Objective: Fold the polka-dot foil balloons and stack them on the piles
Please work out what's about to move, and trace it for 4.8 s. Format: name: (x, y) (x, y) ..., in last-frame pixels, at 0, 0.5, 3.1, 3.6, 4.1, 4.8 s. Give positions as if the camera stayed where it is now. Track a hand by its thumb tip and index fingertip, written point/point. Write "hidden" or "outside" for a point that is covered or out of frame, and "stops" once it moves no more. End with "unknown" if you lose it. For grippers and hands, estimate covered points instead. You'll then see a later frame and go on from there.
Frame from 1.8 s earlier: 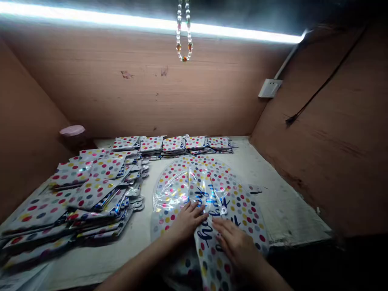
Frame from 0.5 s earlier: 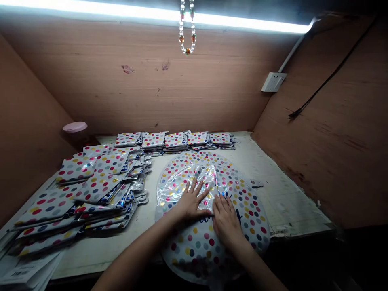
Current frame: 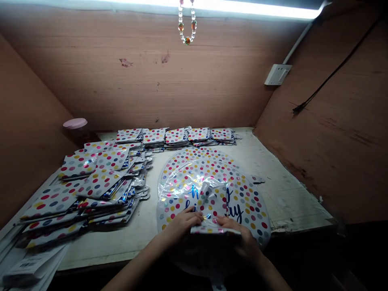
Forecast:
polka-dot birthday foil balloon: (210, 217) (212, 202) hidden hidden hidden hidden
polka-dot birthday foil balloon: (218, 200) (218, 200) (218, 200) (212, 208) (210, 206) (207, 199)
left hand: (197, 230)/(204, 228) (211, 201)/(212, 187) unknown
right hand: (226, 239)/(218, 231) (223, 196)/(222, 197) unknown

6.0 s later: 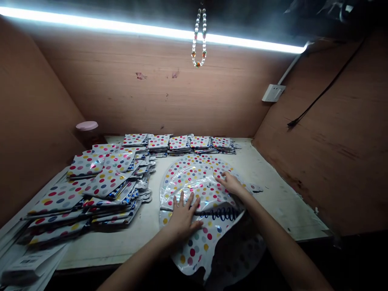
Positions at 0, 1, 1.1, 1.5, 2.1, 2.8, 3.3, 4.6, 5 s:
polka-dot birthday foil balloon: (203, 196) (209, 194) (209, 192) (210, 190) (207, 178) (204, 171) (221, 203) (204, 194) (204, 199)
left hand: (202, 223)/(202, 199) (174, 208)/(183, 193) (169, 202)/(179, 193) (173, 190)/(174, 191) (174, 170)/(174, 170) (208, 164)/(208, 164) (204, 182)/(214, 184) (209, 207)/(208, 187) (198, 228)/(206, 198)
right hand: (218, 181)/(221, 178) (254, 212)/(241, 197) (255, 205)/(245, 197) (252, 198)/(250, 198) (238, 169)/(237, 171) (224, 193)/(222, 186) unknown

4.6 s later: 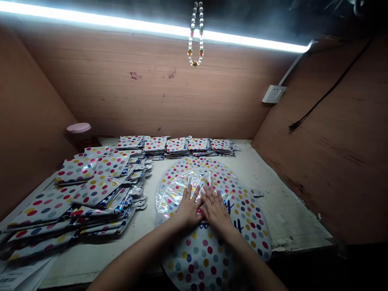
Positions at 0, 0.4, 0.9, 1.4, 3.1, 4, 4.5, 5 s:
polka-dot birthday foil balloon: (202, 198) (202, 203) (199, 207) (200, 210) hidden hidden hidden hidden
polka-dot birthday foil balloon: (212, 234) (212, 234) (212, 234) (212, 234) (212, 216) (210, 201) (212, 198) (217, 194)
left hand: (207, 213)/(206, 192) (195, 237)/(204, 203) (186, 214)/(187, 204) (203, 213)/(204, 195) (196, 283)/(206, 281) (175, 195)/(173, 200) (171, 196)/(171, 198) (167, 195)/(168, 197)
right hand: (207, 205)/(205, 191) (214, 224)/(205, 207) (214, 203)/(213, 212) (204, 202)/(205, 191) unknown

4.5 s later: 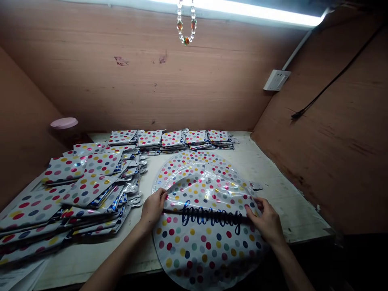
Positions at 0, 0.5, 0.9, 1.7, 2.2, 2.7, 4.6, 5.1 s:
polka-dot birthday foil balloon: (209, 194) (214, 190) (210, 206) (208, 198) (211, 194) (211, 186) (193, 195) (190, 192)
left hand: (167, 192)/(167, 195) (163, 193)/(164, 194) (161, 202)/(162, 203) (219, 234)/(217, 205) (174, 203)/(183, 192) (171, 176)/(174, 176) (177, 204)/(181, 199) (197, 201)/(195, 185)
right hand: (248, 206)/(254, 202) (269, 210)/(270, 204) (266, 225)/(260, 219) (257, 209)/(257, 209) (256, 217)/(247, 210) (254, 186)/(252, 190) (200, 193)/(199, 197) (202, 194)/(202, 190)

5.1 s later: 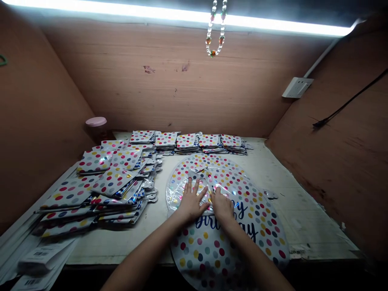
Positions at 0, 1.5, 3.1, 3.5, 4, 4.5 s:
polka-dot birthday foil balloon: (203, 194) (207, 212) (234, 138) stops
left hand: (209, 204)/(208, 187) (207, 226)/(208, 204) (195, 273)/(200, 272) (196, 278)/(209, 277) (195, 265)/(196, 267) (213, 269)/(218, 252)
right hand: (214, 197)/(214, 193) (206, 215)/(210, 195) (245, 287)/(234, 273) (251, 290)/(235, 276) (250, 280)/(255, 287) (242, 257)/(245, 257)

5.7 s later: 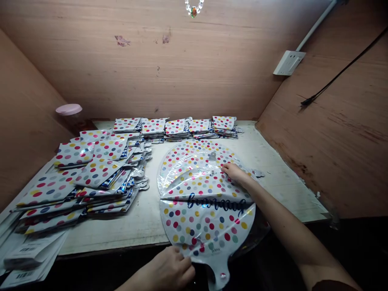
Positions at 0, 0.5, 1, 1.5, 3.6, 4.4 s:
polka-dot birthday foil balloon: (206, 182) (215, 189) (214, 180) (213, 184) hidden (227, 202)
left hand: (197, 273)/(190, 273) (204, 209)/(200, 182) (197, 203)/(197, 174) (169, 181)/(176, 179) unknown
right hand: (219, 169)/(224, 173) (249, 189)/(254, 193) (249, 197)/(238, 187) (260, 191)/(253, 188) (229, 197)/(230, 182) (235, 190)/(240, 168)

